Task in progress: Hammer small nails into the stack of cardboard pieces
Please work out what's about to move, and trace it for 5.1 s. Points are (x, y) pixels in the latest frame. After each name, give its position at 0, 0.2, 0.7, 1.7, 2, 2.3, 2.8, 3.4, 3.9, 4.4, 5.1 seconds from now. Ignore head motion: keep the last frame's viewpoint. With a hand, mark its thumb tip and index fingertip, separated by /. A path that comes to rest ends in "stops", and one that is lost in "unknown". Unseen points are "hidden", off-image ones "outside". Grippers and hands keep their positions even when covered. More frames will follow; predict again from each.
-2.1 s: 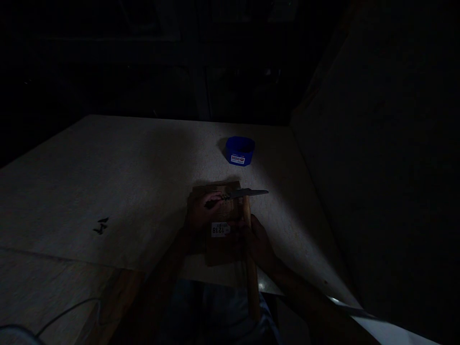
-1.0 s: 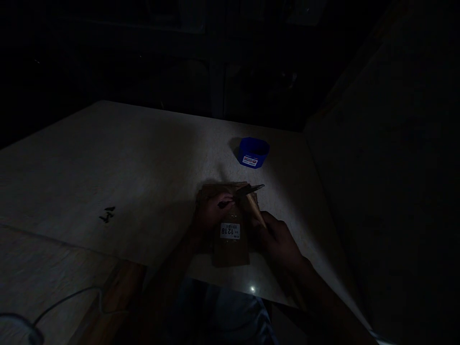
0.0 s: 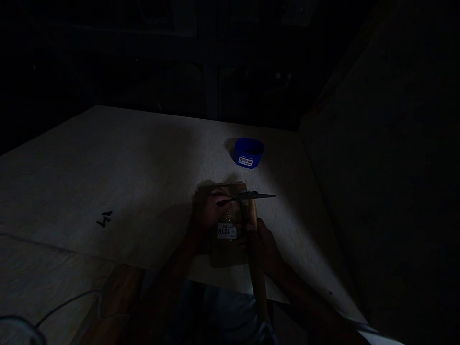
small dark nail: (99, 223) (99, 223) (99, 223) (90, 230) (88, 232) (85, 233) (71, 239) (219, 199) (228, 200) stops
left hand: (233, 201)/(234, 199) (233, 200)/(234, 200) (228, 203)/(229, 198) (102, 228)/(106, 224) (105, 225)/(111, 221) (93, 233)/(105, 229) (78, 235)/(84, 234) (220, 198)/(221, 195) (225, 199)/(228, 198) stops

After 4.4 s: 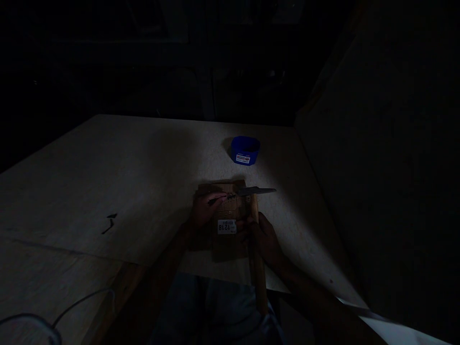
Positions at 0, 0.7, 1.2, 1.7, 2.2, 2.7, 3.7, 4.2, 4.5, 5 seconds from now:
left hand: (224, 198)/(227, 196) (225, 199)/(229, 197) (226, 200)/(227, 193) (227, 201)/(227, 193) (225, 201)/(224, 195) (230, 202)/(229, 193) (229, 202)/(230, 196) (165, 209)/(165, 199) (111, 232)/(112, 225) (100, 232)/(109, 230)

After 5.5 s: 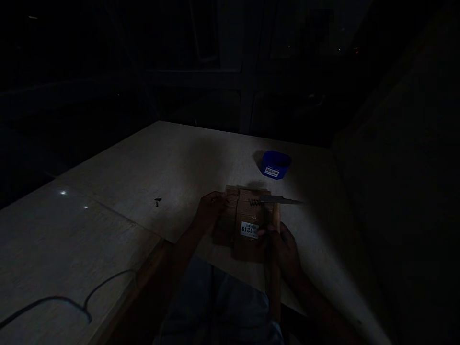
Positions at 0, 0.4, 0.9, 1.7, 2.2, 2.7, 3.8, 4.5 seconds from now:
small dark nail: (226, 199) (246, 200) stops
left hand: (227, 195)/(225, 200) (246, 198)/(245, 198) (249, 204)/(254, 202) (250, 204)/(253, 197) (248, 203)/(249, 193) (246, 202)/(249, 201) (248, 204)/(250, 200) (249, 206)/(250, 195)

